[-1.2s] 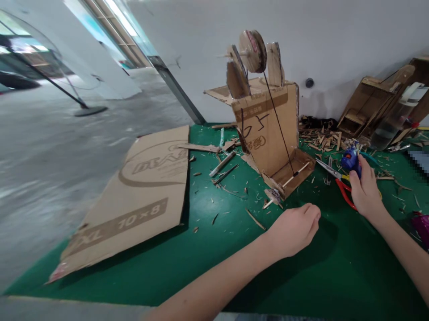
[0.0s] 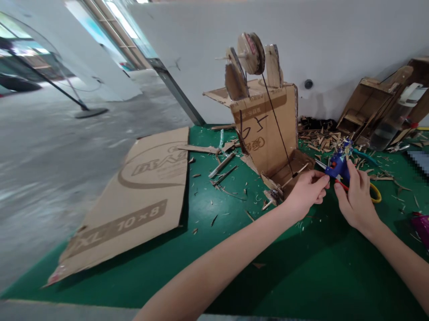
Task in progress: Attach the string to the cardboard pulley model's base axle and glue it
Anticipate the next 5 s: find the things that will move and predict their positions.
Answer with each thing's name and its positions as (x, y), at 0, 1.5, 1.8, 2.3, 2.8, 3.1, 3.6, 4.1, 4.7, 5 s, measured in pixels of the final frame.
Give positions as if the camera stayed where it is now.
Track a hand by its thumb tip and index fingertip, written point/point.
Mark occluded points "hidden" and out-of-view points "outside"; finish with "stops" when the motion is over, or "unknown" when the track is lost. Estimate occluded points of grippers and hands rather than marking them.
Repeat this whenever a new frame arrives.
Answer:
blue hot glue gun: (339, 167) (333, 175) (333, 176) (344, 176) (341, 174) (338, 174) (337, 173) (339, 174) (339, 175) (335, 170)
white glue stick: hidden (330, 199) (333, 200) (371, 177) (365, 171) (361, 172) (357, 171) (360, 172) (358, 175) (354, 168)
left hand: (329, 178)/(327, 180) (334, 186)/(327, 184) (337, 187)/(327, 185) (343, 242)/(341, 236) (335, 247)/(337, 239) (335, 251)/(339, 243) (334, 252)/(338, 244) (334, 253)/(338, 245) (299, 183)/(295, 182) (289, 179)/(285, 180)
right hand: (336, 185)/(347, 159) (322, 202)/(339, 161) (324, 202)/(335, 164) (396, 171)/(336, 161) (391, 165)/(335, 160) (386, 164)/(333, 161) (376, 167)/(334, 168) (377, 167)/(338, 171) (379, 170)/(334, 173) (371, 163)/(331, 167)

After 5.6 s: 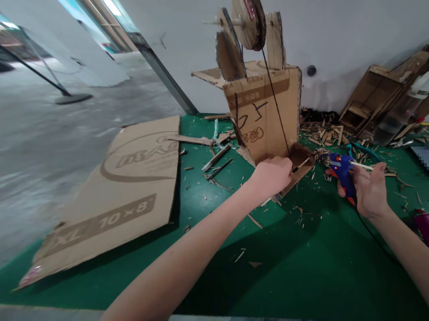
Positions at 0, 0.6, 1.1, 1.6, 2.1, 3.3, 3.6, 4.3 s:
blue hot glue gun: (341, 168) (344, 171) (344, 172) (344, 173) (341, 169) (324, 151) stops
cardboard pulley model: (265, 111) (265, 111) (264, 111) (261, 111) (254, 111) stops
white glue stick: (362, 166) (364, 171) (365, 173) (364, 175) (363, 169) (339, 146) (338, 145) (341, 150)
left hand: (287, 174)/(285, 176) (289, 173)/(285, 178) (289, 174)/(283, 181) (286, 175)/(280, 181) (279, 180)/(274, 179) (272, 182)/(271, 182) stops
right hand: (383, 160)/(338, 165) (383, 166)/(341, 171) (383, 168)/(340, 168) (380, 167)/(339, 167) (386, 163)/(334, 163) (353, 136)/(321, 143) (353, 137)/(320, 141) (356, 141)/(323, 148)

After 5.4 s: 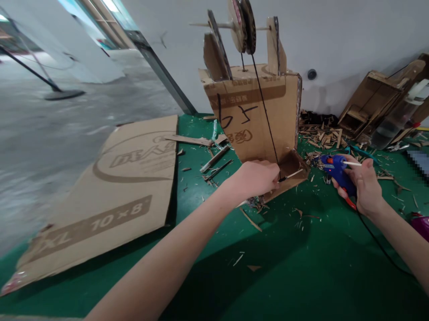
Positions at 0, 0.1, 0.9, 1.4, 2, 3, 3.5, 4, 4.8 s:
blue hot glue gun: (336, 167) (337, 167) (348, 177) (338, 161) (321, 152) (333, 161) (332, 177) (304, 169) (303, 172)
cardboard pulley model: (256, 116) (256, 116) (256, 115) (257, 117) (258, 117) (258, 117) (257, 117) (272, 120) (276, 120)
white glue stick: (353, 163) (353, 164) (369, 176) (356, 157) (334, 145) (351, 157) (360, 173) (323, 162) (320, 165)
left hand: (274, 182)/(271, 183) (273, 182)/(271, 183) (276, 184)/(271, 184) (275, 183)/(271, 182) (273, 183)/(271, 184) (277, 188)/(271, 185) (219, 133)/(196, 134) (266, 141)/(248, 150) (270, 140)/(244, 148)
right hand: (365, 157)/(333, 160) (365, 158)/(334, 161) (381, 169)/(342, 171) (371, 147)/(334, 156) (347, 136)/(316, 144) (361, 148)/(331, 155) (377, 160)/(323, 171) (336, 149)/(298, 174) (332, 153)/(294, 172)

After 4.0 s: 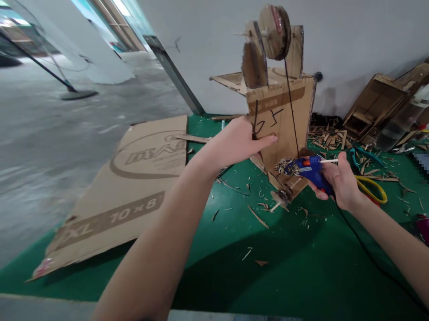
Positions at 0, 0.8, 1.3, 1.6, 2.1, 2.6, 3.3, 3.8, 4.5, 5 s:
blue hot glue gun: (310, 169) (309, 171) (317, 169) (318, 169) (315, 171) (320, 174) (314, 171) (319, 175) (325, 179) (326, 179)
cardboard pulley model: (280, 120) (284, 121) (287, 120) stops
white glue stick: (329, 161) (326, 165) (335, 164) (336, 163) (332, 166) (337, 170) (330, 167) (336, 171) (344, 176) (346, 175)
left hand: (274, 141)/(257, 149) (278, 140)/(254, 147) (285, 139)/(269, 145) stops
right hand: (342, 149)/(305, 173) (338, 153)/(300, 171) (347, 153)/(306, 166) (347, 152)/(308, 167) (342, 155)/(305, 168) (343, 159)/(311, 173) (339, 156)/(307, 169) (341, 162)/(311, 174) (357, 167)/(312, 175) (357, 168)/(315, 183)

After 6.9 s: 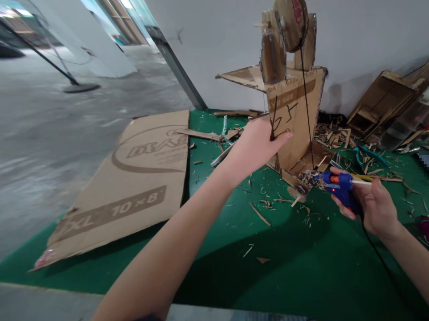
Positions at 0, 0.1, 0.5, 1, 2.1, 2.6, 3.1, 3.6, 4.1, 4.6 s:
blue hot glue gun: (339, 185) (340, 186) (347, 191) (332, 175) (339, 181) (328, 178) (319, 185) (334, 187) (340, 191) (322, 188)
cardboard pulley model: (294, 114) (294, 114) (293, 114) (295, 115) (299, 116) (298, 116) (300, 117) stops
white glue stick: (361, 183) (362, 184) (371, 190) (351, 169) (360, 172) (348, 171) (328, 181) (356, 181) (362, 185) (339, 184)
left hand: (286, 137)/(270, 141) (286, 137)/(270, 142) (287, 137)/(269, 142) (287, 137)/(269, 140) (286, 137)/(262, 135) (285, 137)/(264, 133) (287, 137)/(266, 136) (287, 136)/(265, 136) (285, 138)/(265, 132) (288, 135)/(270, 140)
right hand: (367, 174)/(327, 173) (368, 176)/(328, 175) (378, 182)/(335, 179) (358, 159)/(319, 166) (362, 165)/(327, 171) (352, 162)/(315, 168) (330, 173)/(306, 170) (360, 172)/(323, 176) (365, 176)/(327, 179) (343, 176)/(311, 173)

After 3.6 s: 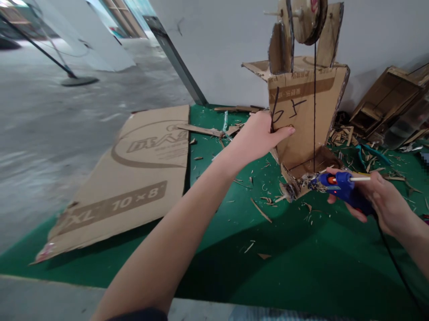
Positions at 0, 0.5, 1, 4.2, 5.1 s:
blue hot glue gun: (337, 185) (343, 189) (325, 185) (325, 170) (319, 164)
white glue stick: (360, 179) (366, 183) (343, 182) (341, 162) (331, 155)
right hand: (364, 170)/(325, 174) (370, 174)/(330, 177) (348, 174)/(314, 170) (343, 152)/(312, 162) (337, 146)/(309, 160)

